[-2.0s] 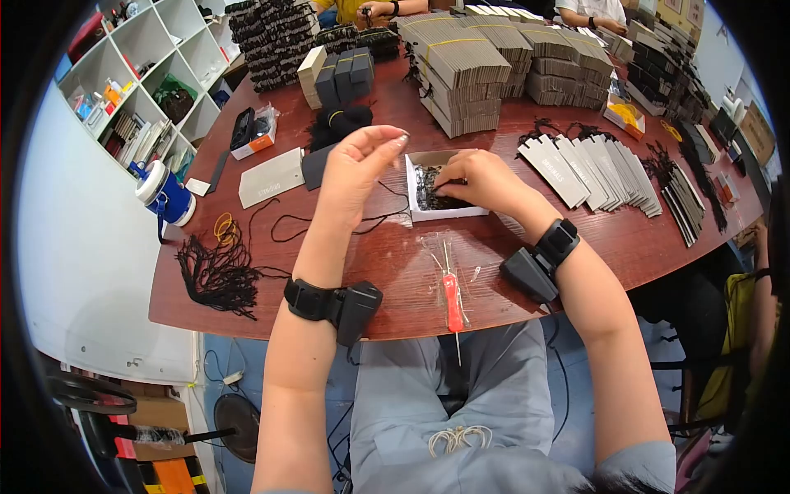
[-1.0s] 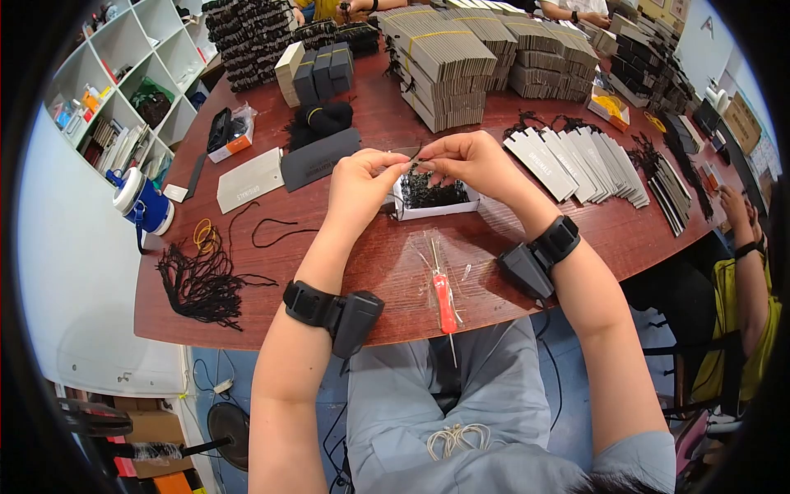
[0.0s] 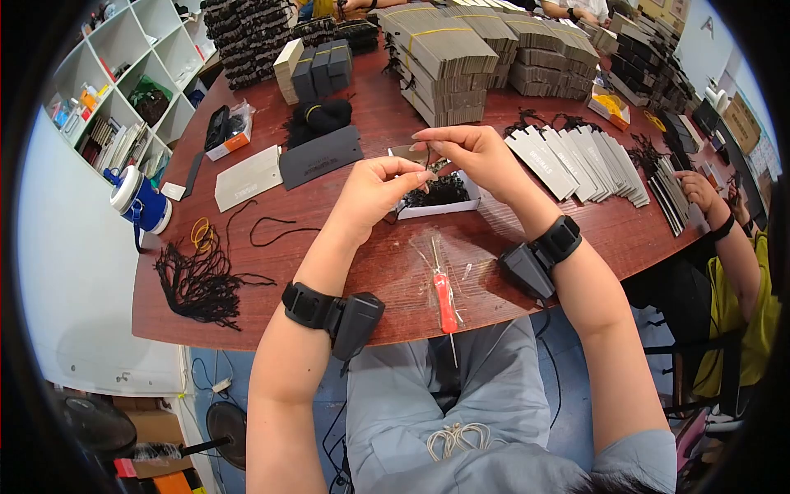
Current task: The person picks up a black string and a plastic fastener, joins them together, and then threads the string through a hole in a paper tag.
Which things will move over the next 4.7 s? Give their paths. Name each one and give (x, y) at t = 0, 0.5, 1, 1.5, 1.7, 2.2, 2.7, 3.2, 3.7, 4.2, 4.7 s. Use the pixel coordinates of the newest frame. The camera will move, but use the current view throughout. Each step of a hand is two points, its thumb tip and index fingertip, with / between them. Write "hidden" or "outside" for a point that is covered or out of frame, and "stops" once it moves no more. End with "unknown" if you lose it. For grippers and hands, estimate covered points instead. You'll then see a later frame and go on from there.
black string: (428, 158) (425, 157) (423, 160) (421, 152) (418, 151) (409, 146) (403, 149) (362, 158) (417, 146) (401, 145) (391, 139)
black string: (272, 240) (272, 240) (272, 240) (272, 240) (272, 240) (272, 240) (272, 240) (347, 232) (400, 224) stops
small black fastener: (437, 164) (435, 163) (432, 163) (430, 164) (427, 162) (410, 150) (404, 149) (357, 116) (411, 144) (387, 130) hidden
left hand: (425, 175)/(429, 172) (420, 173)/(426, 173) (419, 172)/(423, 174) (418, 169)/(424, 170) (416, 166)/(423, 170) (402, 151)/(413, 152) (396, 146)/(410, 153) (342, 120)/(359, 115) (396, 145)/(418, 146) (375, 134)/(397, 126) (377, 134)/(400, 134)
right hand: (437, 143)/(419, 139) (436, 141)/(417, 136) (433, 142)/(412, 137) (431, 144)/(412, 121) (429, 147)/(415, 112) (432, 152)/(415, 107) (424, 159)/(413, 107) (413, 175)/(408, 167) (438, 140)/(433, 162) (420, 163)/(433, 193) (445, 135)/(425, 148)

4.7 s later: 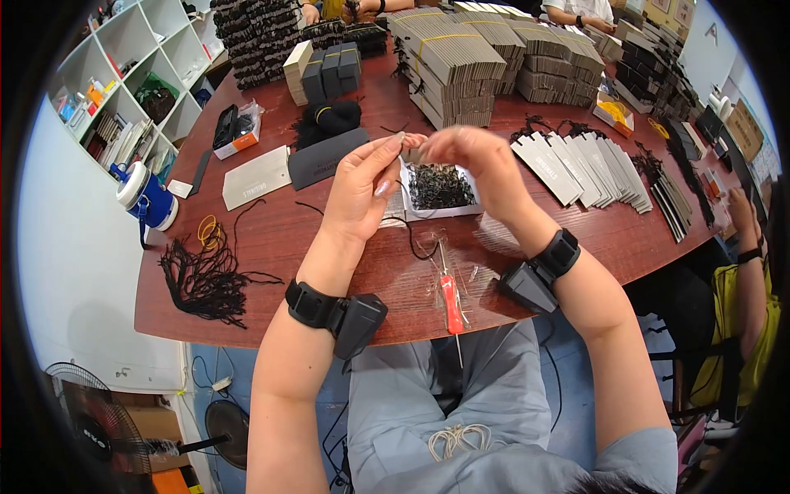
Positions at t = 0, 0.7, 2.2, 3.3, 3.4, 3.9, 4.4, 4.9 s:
black string: (402, 142) (436, 157) (439, 164) (439, 172) (436, 158) (434, 154) (426, 150) (436, 149)
left hand: (389, 137)/(411, 137) (426, 167)/(442, 178) (436, 176)/(437, 161) (428, 166)/(442, 169) (429, 168)/(442, 169) (428, 166)/(441, 166) (419, 153)/(435, 154) (418, 154)/(430, 147)
right hand: (456, 139)/(436, 151) (449, 168)/(432, 155) (453, 132)/(456, 140) (443, 148)/(439, 160) (448, 138)/(439, 150) (443, 139)/(437, 133) (438, 154)/(440, 148) (462, 125)/(435, 130)

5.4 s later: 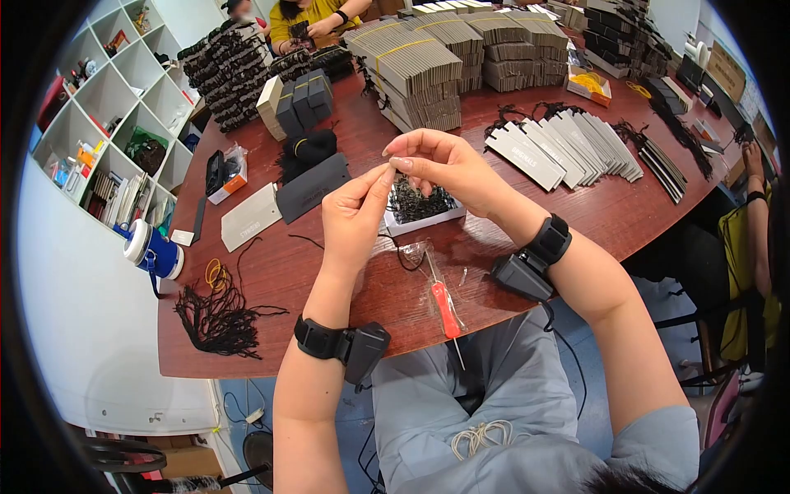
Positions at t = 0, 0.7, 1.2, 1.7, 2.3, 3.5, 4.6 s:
black string: (391, 167) (398, 165) (392, 166) (390, 164) (389, 169) (396, 162) (406, 191)
left hand: (388, 176)/(393, 162) (387, 177)/(394, 163) (382, 174)/(382, 164) (380, 177)/(380, 167) (379, 178)/(381, 167) (387, 180)/(391, 161) (398, 217)/(409, 192)
right hand: (400, 161)/(391, 152) (407, 161)/(392, 165) (408, 152)/(396, 158) (405, 163)/(401, 159) (402, 167)/(394, 164) (414, 156)/(408, 151) (416, 193)/(407, 184)

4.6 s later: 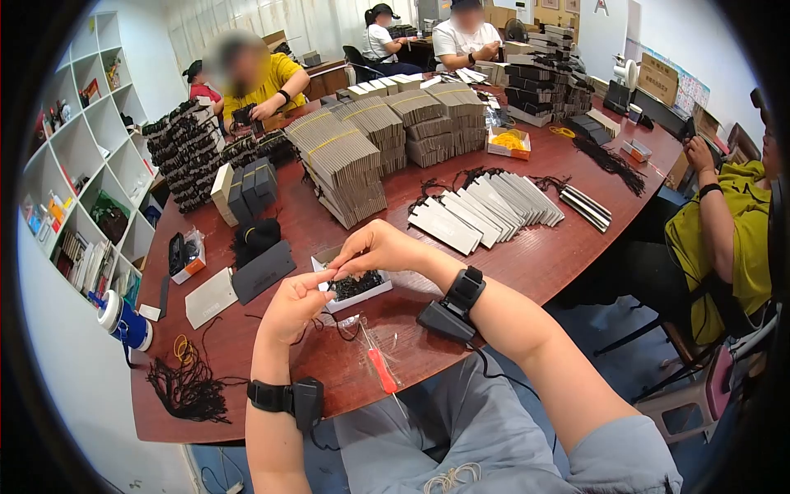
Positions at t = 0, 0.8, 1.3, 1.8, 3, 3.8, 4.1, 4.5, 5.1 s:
black string: (334, 274) (316, 258) (300, 267) (298, 274) (339, 237) (347, 228) (354, 225) (357, 223) (362, 220)
light grey paper tag: hidden hidden hidden (207, 299) (207, 299) (279, 267) (282, 266) (275, 263) (268, 282)
left hand: (331, 296)/(339, 274) (297, 266)/(297, 261) (264, 257)/(266, 249) (263, 258)/(260, 252) (268, 258)/(266, 249) (270, 284)/(270, 254) (274, 278)/(274, 266) (272, 278)/(265, 254) (269, 297)/(261, 259)
right hand: (342, 275)/(334, 268) (345, 255)/(344, 251) (336, 281)/(344, 279) (333, 294)/(341, 293) (337, 237)/(335, 253) (343, 231)/(339, 245) (345, 229)/(341, 243) (347, 228)/(343, 242) (350, 225)/(345, 238)

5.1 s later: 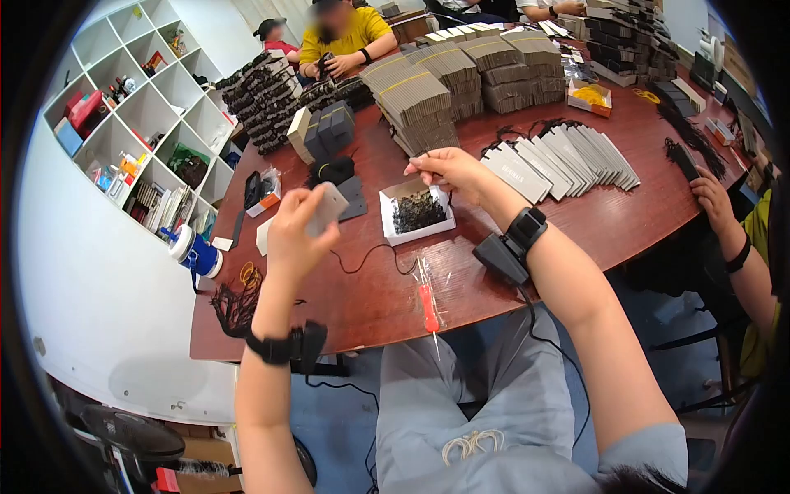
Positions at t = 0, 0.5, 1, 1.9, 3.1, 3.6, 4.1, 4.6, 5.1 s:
black string: (427, 157) (444, 137) (452, 424) (454, 364) (452, 358) (442, 373) (426, 409) (409, 385) (330, 315)
light grey paper tag: (326, 207) (428, 376) (434, 366) (446, 369) (446, 402) (429, 413) (430, 406) (412, 415) (380, 333)
black paper tag: hidden hidden hidden hidden (459, 405) (435, 427) (425, 427) (424, 432) (420, 394)
left hand: (327, 223)/(322, 187) (429, 388)/(417, 364) (435, 378)/(422, 355) (427, 374)/(433, 367) (437, 403)/(441, 392) (430, 404)/(434, 393) (421, 404)/(424, 397) (406, 408)/(409, 393) (353, 375)/(345, 350)
right hand: (414, 160)/(410, 173) (451, 128)/(434, 138) (472, 389)/(463, 393) (466, 344)/(456, 348) (463, 357)/(443, 328) (464, 349)/(461, 339) (455, 450)/(473, 450) (471, 344)/(478, 329) (417, 370)/(421, 366)

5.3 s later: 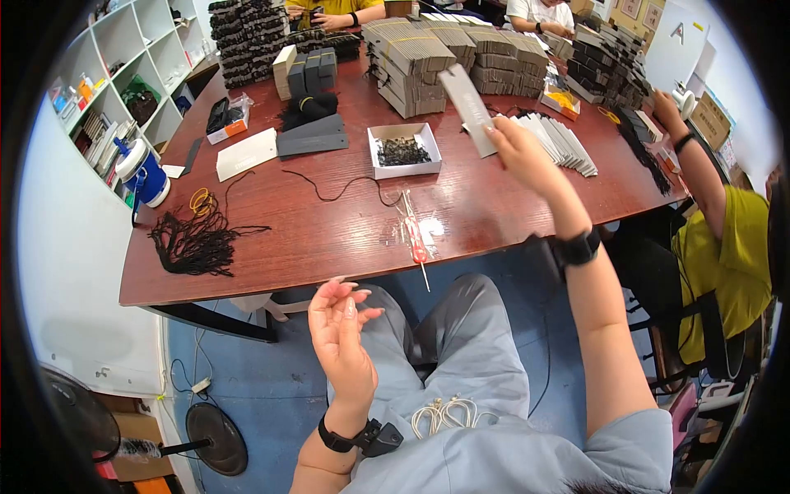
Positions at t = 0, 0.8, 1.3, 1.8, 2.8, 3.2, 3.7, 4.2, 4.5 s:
black string: (452, 74) (474, 98) (474, 98) (474, 98) (474, 98) hidden hidden hidden hidden
black string: (228, 188) (228, 188) (241, 175) (311, 115) (361, 170) (362, 170) (361, 170) (368, 167) (368, 167)
light grey paper tag: (470, 111) (489, 135) stops
left hand: (346, 304)/(336, 280) (226, 211)/(223, 202) (244, 178)/(236, 169) (316, 101)/(311, 105) (383, 123)/(384, 122) (384, 125)/(383, 125) (381, 125)/(380, 124) (384, 126)/(386, 123) (387, 128)/(388, 126)
right hand: (488, 127)/(490, 136) (416, 87)/(416, 94) (424, 104)/(417, 111) (399, 134)/(399, 129) (403, 134)/(398, 126) (408, 123)/(404, 113) stops

